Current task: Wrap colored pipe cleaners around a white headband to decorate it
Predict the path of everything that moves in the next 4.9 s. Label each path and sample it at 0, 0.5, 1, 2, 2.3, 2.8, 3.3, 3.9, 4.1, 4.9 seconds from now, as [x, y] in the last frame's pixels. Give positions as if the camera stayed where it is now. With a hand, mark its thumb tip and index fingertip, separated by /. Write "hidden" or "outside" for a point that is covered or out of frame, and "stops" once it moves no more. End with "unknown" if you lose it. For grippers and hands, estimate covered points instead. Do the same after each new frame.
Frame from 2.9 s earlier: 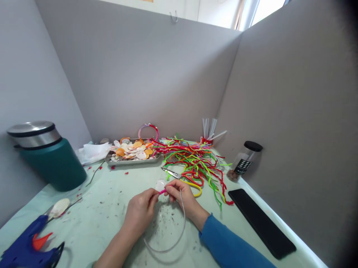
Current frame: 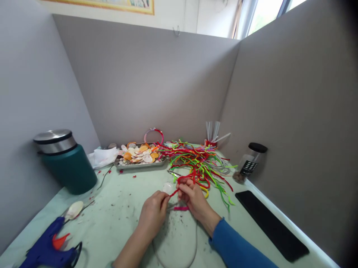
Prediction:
red pipe cleaner: [179, 184] [180, 184] [177, 182] [179, 189] [163, 181] [155, 177] [154, 177] [155, 179] stops
scissors with yellow and red handles: [179, 177] [179, 177] [179, 177] [179, 177] [184, 180] [184, 181] [181, 186] [177, 194] stops
left hand: [168, 197]/[172, 202] [167, 194]/[167, 199] [160, 190]/[161, 192] [169, 195]/[170, 199] [157, 188]/[157, 192] [154, 185]/[153, 188] [154, 186]/[153, 186] [154, 185]/[155, 186] stops
right hand: [180, 184]/[179, 181] [194, 175]/[191, 175] [191, 177]/[190, 176] [176, 191]/[176, 190] [189, 183]/[186, 180] [192, 185]/[190, 178] unknown

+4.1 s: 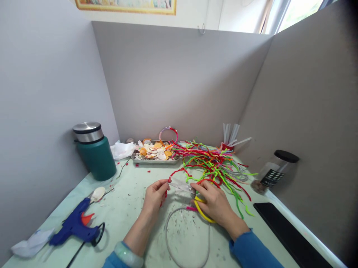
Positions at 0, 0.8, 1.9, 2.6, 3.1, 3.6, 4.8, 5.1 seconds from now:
red pipe cleaner: [171, 176] [170, 177] [169, 178] [168, 178] [168, 178] [168, 178] [167, 195] [166, 196]

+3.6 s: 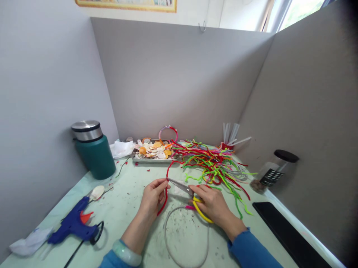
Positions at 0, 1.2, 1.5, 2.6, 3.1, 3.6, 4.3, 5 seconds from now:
red pipe cleaner: [167, 177] [166, 194] [165, 195] [167, 196] [169, 197] [181, 193] [177, 188] [183, 181]
scissors with yellow and red handles: [191, 193] [193, 190] [192, 190] [192, 191] [201, 185] [202, 186] [210, 181] [198, 188]
left hand: [169, 181]/[168, 180] [171, 184]/[170, 178] [170, 182]/[169, 177] [170, 182]/[170, 177] [174, 184]/[175, 185] [181, 195]/[185, 195] [169, 190]/[173, 191] [166, 185]/[167, 186]
right hand: [193, 200]/[189, 187] [192, 198]/[192, 183] [192, 199]/[191, 184] [194, 197]/[191, 185] [195, 189]/[197, 178] [195, 187]/[197, 179] [203, 183]/[207, 175] unknown

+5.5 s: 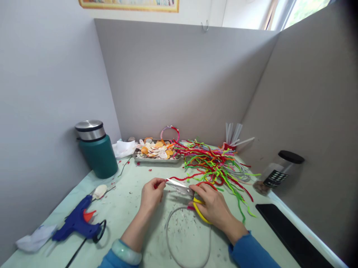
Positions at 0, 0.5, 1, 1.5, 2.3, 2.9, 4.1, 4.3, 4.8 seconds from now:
red pipe cleaner: [185, 179] [169, 182] [169, 183] [168, 183] [180, 187] [182, 187] [183, 184] [181, 183] [176, 168]
scissors with yellow and red handles: [191, 194] [193, 193] [193, 193] [193, 194] [192, 196] [194, 194] [208, 185] [208, 185] [205, 185]
left hand: [166, 183]/[167, 182] [167, 181]/[167, 181] [167, 180]/[165, 178] [167, 180]/[165, 177] [166, 179]/[163, 177] [173, 182]/[172, 184] [168, 191]/[172, 192] [169, 189]/[173, 190] [168, 185]/[168, 188]
right hand: [192, 202]/[191, 188] [195, 201]/[191, 187] [196, 200]/[191, 187] [195, 201]/[191, 189] [192, 203]/[189, 192] [196, 199]/[191, 189] [201, 186]/[203, 178] [201, 186]/[204, 178] [201, 190]/[203, 177]

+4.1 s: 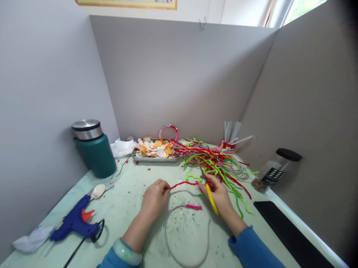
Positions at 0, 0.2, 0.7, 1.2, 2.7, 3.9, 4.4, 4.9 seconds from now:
red pipe cleaner: [181, 183] [180, 182] [174, 166] [170, 157] [161, 156] [153, 158] [152, 159] [151, 160]
scissors with yellow and red handles: [206, 183] [206, 183] [203, 183] [192, 191] [191, 191] [192, 194] [192, 194] [196, 190]
left hand: [167, 189]/[171, 190] [167, 188]/[171, 189] [166, 183]/[167, 187] [169, 182]/[166, 185] [168, 180]/[167, 181] stops
right hand: [200, 185]/[202, 176] [200, 185]/[203, 176] [199, 188]/[201, 175] [193, 198]/[190, 185] [192, 199]/[190, 186] [191, 200]/[189, 189] [192, 200]/[189, 189] [194, 195]/[193, 186]

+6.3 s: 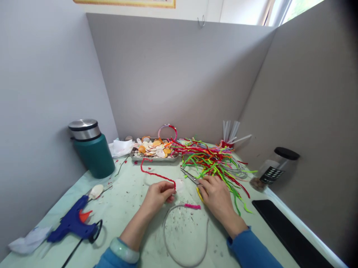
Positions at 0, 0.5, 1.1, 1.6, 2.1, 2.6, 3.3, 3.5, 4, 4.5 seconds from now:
red pipe cleaner: [154, 174] [178, 170] [191, 170] [202, 199] [198, 173] [167, 164] [166, 163] [165, 161] [162, 161] [166, 161]
scissors with yellow and red handles: [197, 183] [199, 183] [199, 183] [199, 183] [199, 183] [198, 183] [199, 179] [200, 174] [195, 187] [188, 194]
left hand: [177, 190]/[176, 189] [181, 196]/[183, 197] [179, 192]/[179, 194] [177, 196]/[180, 197] [182, 191]/[181, 192] [167, 180]/[166, 182] [165, 177]/[163, 178] stops
right hand: [199, 187]/[197, 184] [183, 189]/[183, 194] [183, 190]/[184, 196] [186, 193]/[184, 196] [184, 189]/[186, 197] [204, 188]/[204, 187] [205, 185]/[207, 178] [204, 181]/[206, 174] [194, 197]/[192, 182] [190, 204]/[186, 190]

